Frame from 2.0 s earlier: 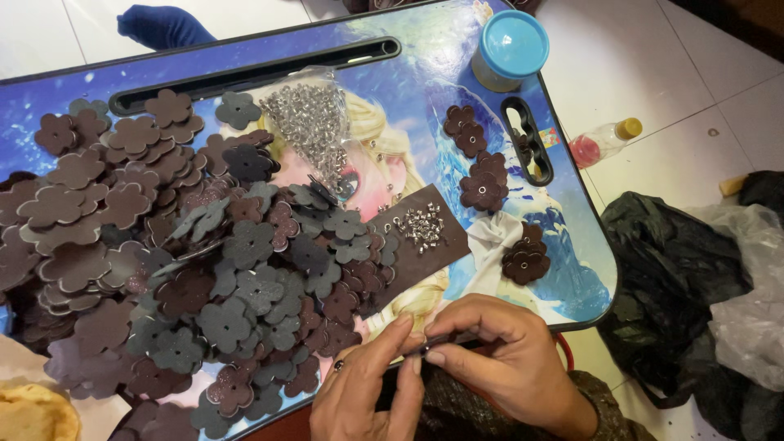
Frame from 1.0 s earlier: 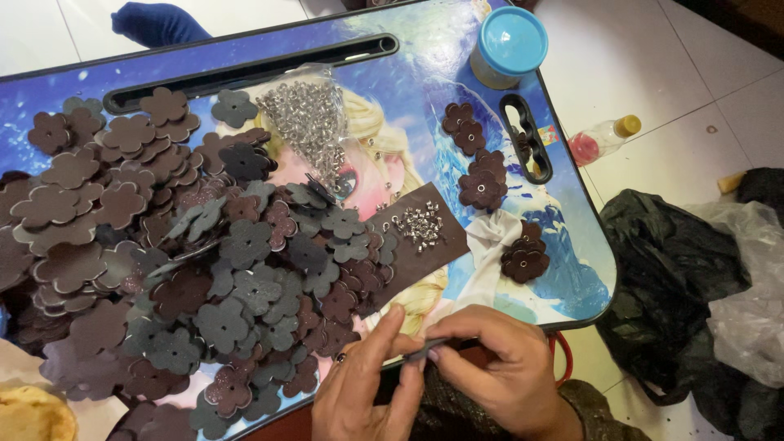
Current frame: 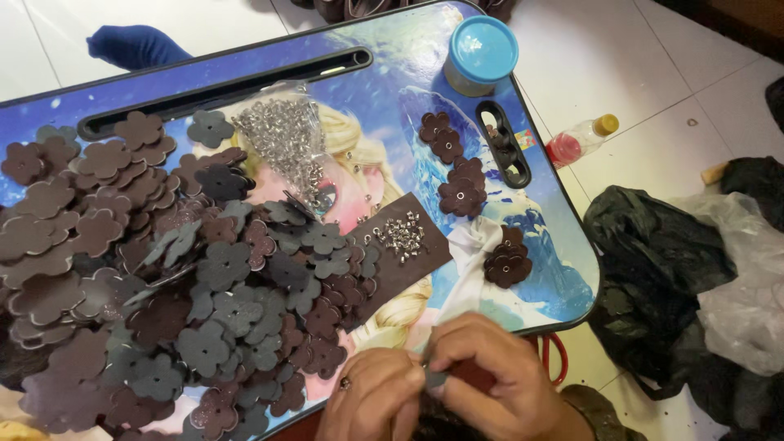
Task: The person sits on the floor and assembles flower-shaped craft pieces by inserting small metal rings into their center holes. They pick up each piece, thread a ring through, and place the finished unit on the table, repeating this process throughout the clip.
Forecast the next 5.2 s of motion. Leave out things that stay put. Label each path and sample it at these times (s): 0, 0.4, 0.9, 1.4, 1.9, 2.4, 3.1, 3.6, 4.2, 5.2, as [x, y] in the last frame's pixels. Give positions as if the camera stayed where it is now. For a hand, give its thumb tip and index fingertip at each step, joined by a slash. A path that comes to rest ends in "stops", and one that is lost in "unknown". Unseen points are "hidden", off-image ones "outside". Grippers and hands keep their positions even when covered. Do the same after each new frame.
brown leather flower piece: [434, 377] [503, 266] [511, 251] stops
brown leather flower piece: hidden hidden hidden [321, 323] [391, 346] [398, 333] [397, 338] [396, 348] [396, 342] [409, 350]
left hand: [425, 392]/[410, 377] [302, 342]/[294, 331] [347, 344]/[317, 329] [309, 355]/[300, 344] [376, 356]/[345, 313] [385, 355]/[374, 332] [396, 360]/[350, 303] [398, 367]/[357, 310] [397, 363]/[331, 299] [401, 367]/[339, 305]
right hand: [446, 382]/[445, 367] [517, 279]/[520, 257] [516, 255]/[529, 228] [426, 265]/[426, 251] [424, 258]/[427, 251] [441, 327]/[441, 314] [414, 348]/[415, 332] [417, 350]/[420, 332] [416, 351]/[417, 334] [426, 354]/[432, 334]

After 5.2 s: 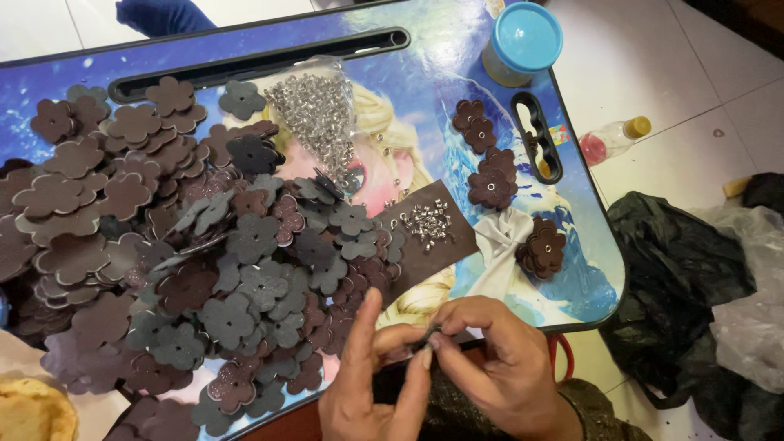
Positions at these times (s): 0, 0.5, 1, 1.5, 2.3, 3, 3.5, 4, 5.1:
brown leather flower piece: [425, 339] [429, 347] [425, 356] [429, 350] [562, 218] hidden hidden [572, 210] [572, 210]
small stack of brown flowers with eyelets: [473, 126] [473, 126] [473, 126] [473, 126] [473, 126] [473, 126] [467, 115] [491, 139] [479, 130]
left hand: [417, 355]/[358, 288] [417, 366]/[370, 291] [413, 366]/[396, 314] [417, 356]/[389, 300] [345, 323]/[342, 307] unknown
right hand: [442, 345]/[450, 324] [437, 359]/[435, 325] [444, 365]/[428, 318] [450, 364]/[441, 310] [565, 217]/[569, 191] [481, 153]/[490, 116] [465, 92]/[468, 80] [523, 137]/[513, 131] [445, 253]/[445, 236]

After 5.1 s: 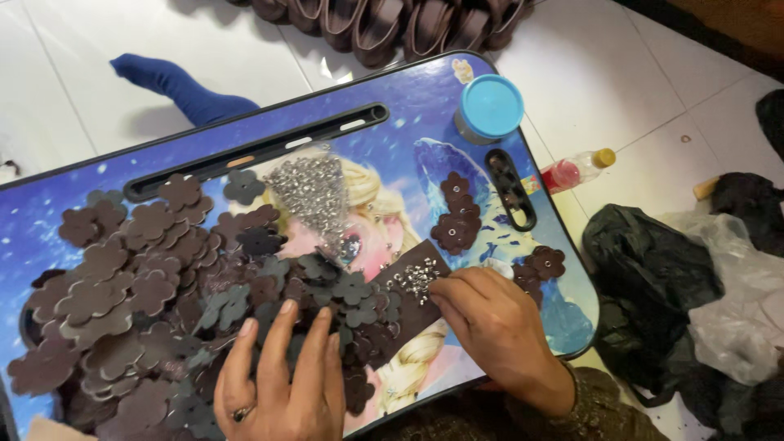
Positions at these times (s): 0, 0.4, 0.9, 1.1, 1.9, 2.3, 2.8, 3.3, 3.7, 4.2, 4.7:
brown leather flower piece: hidden hidden [352, 323] [343, 328] [362, 326] [373, 335] [386, 336] [399, 333] [401, 337] [407, 344] [403, 348]
left hand: [331, 342]/[323, 320] [359, 333]/[350, 312] [341, 339]/[337, 322] [348, 345]/[332, 312] [360, 335]/[346, 301] [365, 347]/[354, 317] [377, 347]/[366, 312] [391, 353]/[379, 313] [393, 355]/[388, 320] [405, 357]/[390, 314] [401, 359]/[373, 299]
right hand: [437, 303]/[436, 290] [435, 298]/[438, 284] [439, 299]/[442, 286] [436, 305]/[435, 291] [432, 317]/[432, 303] [425, 334]/[424, 319] [428, 353]/[427, 339] [413, 351]/[414, 335] [416, 352]/[419, 336] [424, 351]/[427, 327] [427, 357]/[416, 320]

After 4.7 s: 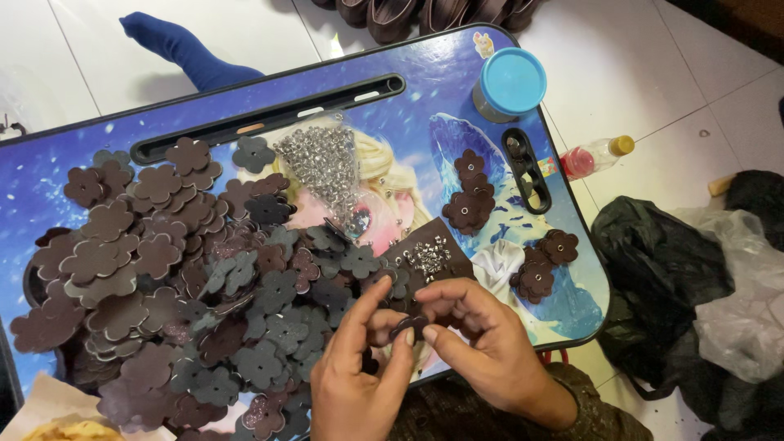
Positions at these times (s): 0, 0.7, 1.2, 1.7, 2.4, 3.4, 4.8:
brown leather flower piece: [409, 326] [409, 329] [462, 214] [465, 204] stops
brown leather flower piece: hidden hidden hidden hidden [387, 310] [406, 318] [418, 361]
left hand: [407, 337]/[380, 276] [400, 340]/[390, 294] [375, 321]/[354, 284] [354, 318]/[349, 304] [380, 327]/[374, 313] [393, 342]/[366, 278] [403, 371]/[398, 309]
right hand: [432, 336]/[423, 300] [422, 350]/[414, 310] [471, 238]/[481, 212] [417, 307]/[418, 291] [424, 317]/[425, 300] [420, 327]/[421, 315] [429, 368]/[419, 333]

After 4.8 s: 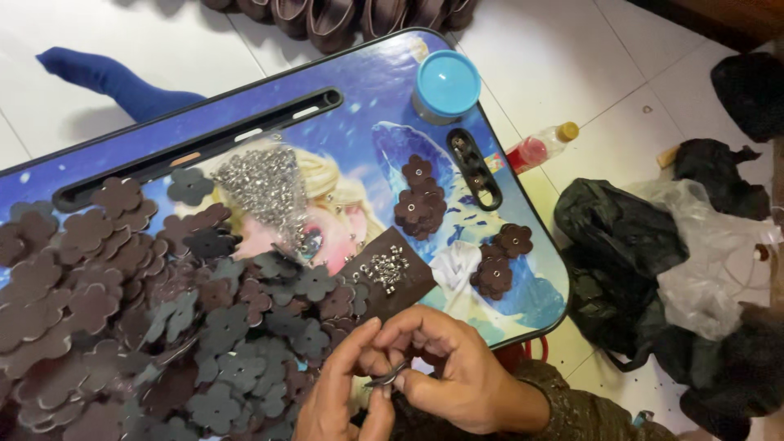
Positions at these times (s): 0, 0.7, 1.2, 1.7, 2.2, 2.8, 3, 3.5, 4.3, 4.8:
brown leather flower piece: [388, 376] [531, 255] stops
brown leather flower piece: hidden hidden hidden hidden [301, 331] [355, 358] [370, 355] [374, 347] [372, 351] [376, 367]
left hand: [380, 387]/[365, 325] [312, 347]/[301, 331] [315, 352]/[307, 323] [300, 355]/[293, 340] [317, 311]/[277, 336] [333, 374]/[328, 369] [349, 369]/[348, 359] [367, 374]/[361, 344] [365, 372]/[362, 347] [374, 379]/[368, 357]
right hand: [402, 381]/[388, 346] [544, 257]/[548, 234] [422, 295]/[421, 279] [403, 299]/[403, 286] [399, 313]/[400, 298] [396, 365]/[392, 356] [395, 365]/[390, 354] [393, 364]/[391, 352] [392, 363]/[397, 334] [395, 371]/[390, 330]

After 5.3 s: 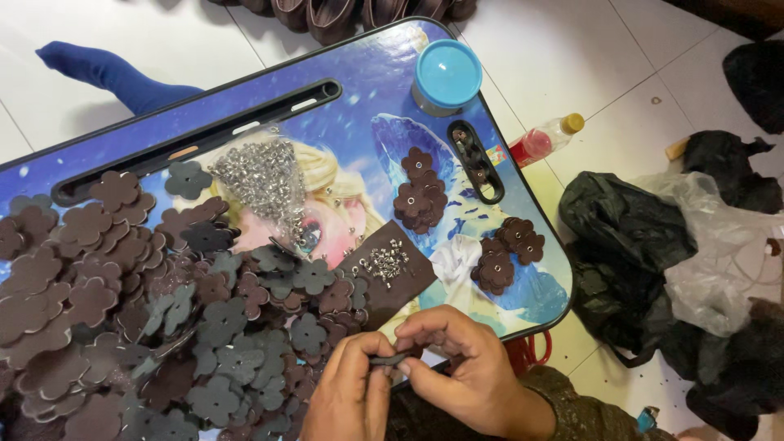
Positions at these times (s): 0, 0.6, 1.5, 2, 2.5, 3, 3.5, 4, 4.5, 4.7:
brown leather flower piece: [392, 359] [528, 254] hidden hidden hidden hidden hidden hidden hidden hidden
brown leather flower piece: hidden hidden hidden [294, 328] [361, 348] [367, 344] [380, 355] [386, 358] [395, 359] [402, 361]
left hand: [382, 368]/[387, 348] [311, 341]/[298, 318] [312, 345]/[291, 330] [309, 350]/[301, 327] [345, 367]/[347, 342] [356, 367]/[357, 342] [373, 372]/[365, 349] [375, 373]/[370, 360] [394, 374]/[389, 351] [397, 369]/[395, 348]
right hand: [407, 368]/[404, 335] [541, 265]/[552, 237] [415, 265]/[417, 253] [412, 284]/[415, 274] [382, 362]/[378, 348] [385, 355]/[383, 340] [394, 357]/[392, 338] [399, 371]/[391, 340] [410, 366]/[398, 327] [416, 365]/[406, 319]

